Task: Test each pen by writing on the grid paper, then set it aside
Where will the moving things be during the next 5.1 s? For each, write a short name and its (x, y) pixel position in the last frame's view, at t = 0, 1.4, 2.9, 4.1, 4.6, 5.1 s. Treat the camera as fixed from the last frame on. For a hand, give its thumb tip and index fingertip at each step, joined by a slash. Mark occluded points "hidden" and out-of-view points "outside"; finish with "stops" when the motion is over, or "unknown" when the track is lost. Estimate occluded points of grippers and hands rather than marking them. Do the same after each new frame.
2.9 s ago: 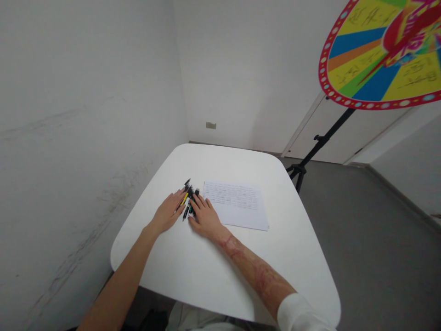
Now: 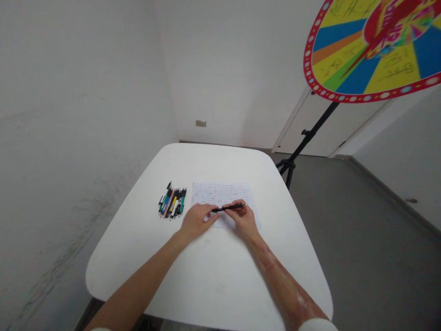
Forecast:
black pen barrel: (227, 209) (220, 208) (218, 207) stops
left hand: (218, 216)/(218, 210) (211, 210)/(213, 209) (210, 209)/(211, 207) (210, 209)/(212, 207) (210, 209)/(212, 207) (213, 212)/(213, 208)
right hand: (226, 210)/(232, 206) (236, 208)/(235, 215) (235, 208)/(233, 206) (234, 208)/(232, 205) stops

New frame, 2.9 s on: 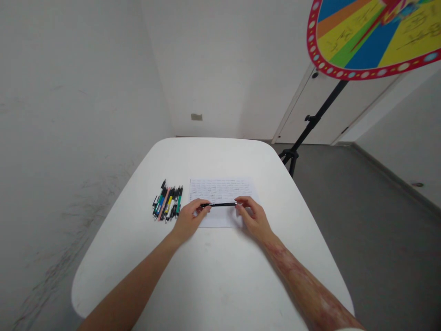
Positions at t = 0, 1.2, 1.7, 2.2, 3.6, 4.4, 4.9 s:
small metal pen tip cone: (236, 204) (236, 204) (236, 204) (234, 205) (233, 205) (231, 212) (231, 212)

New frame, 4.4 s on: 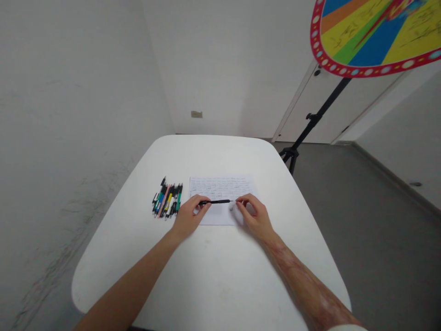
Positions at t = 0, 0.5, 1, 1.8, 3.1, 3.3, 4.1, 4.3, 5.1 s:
black pen barrel: (214, 201) (216, 206) (210, 207) (199, 211) (196, 207) stops
thin ink refill: (233, 200) (234, 200) (235, 200) (233, 201) (227, 205) (227, 206) (214, 203) (210, 206) (211, 207)
small pen spring: hidden hidden hidden hidden hidden hidden (235, 202) (226, 210) (222, 212)
left hand: (209, 204)/(210, 203) (212, 209)/(213, 207) (208, 208)/(207, 208) (200, 208)/(196, 215) (210, 211)/(211, 212) (211, 211)/(212, 213) (206, 213)/(205, 219) (207, 216)/(206, 222) (211, 219)/(209, 222)
right hand: (238, 203)/(236, 204) (236, 205)/(234, 207) (246, 198)/(245, 200) (245, 200)/(245, 203) (239, 203)/(239, 204) (239, 204)/(240, 205) (241, 203)/(239, 204) (231, 212)/(229, 211) (222, 219)/(223, 212)

